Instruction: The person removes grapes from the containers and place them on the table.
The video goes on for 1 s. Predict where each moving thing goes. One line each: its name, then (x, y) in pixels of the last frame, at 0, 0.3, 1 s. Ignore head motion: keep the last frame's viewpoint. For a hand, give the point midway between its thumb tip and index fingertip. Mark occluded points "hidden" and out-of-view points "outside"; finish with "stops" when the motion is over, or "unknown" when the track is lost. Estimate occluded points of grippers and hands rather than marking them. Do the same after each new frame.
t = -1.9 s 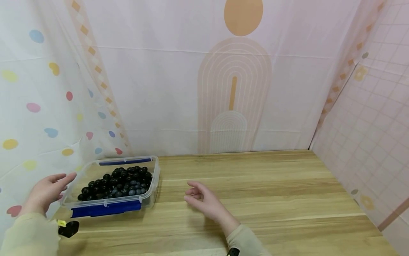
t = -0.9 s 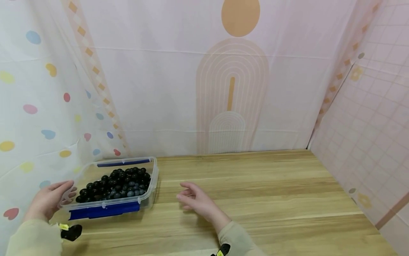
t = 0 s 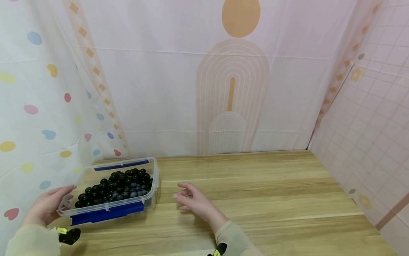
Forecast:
right hand: (167, 189) (164, 189) (157, 181)

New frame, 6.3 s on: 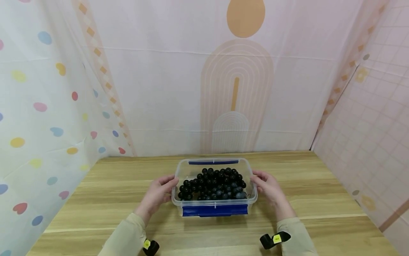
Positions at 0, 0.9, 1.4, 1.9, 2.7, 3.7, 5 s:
right hand: (241, 173) (241, 174) (240, 173) (241, 173) (242, 171) (231, 179) (218, 184)

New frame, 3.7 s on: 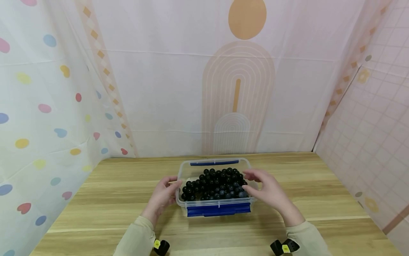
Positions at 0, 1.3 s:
right hand: (234, 178) (221, 183)

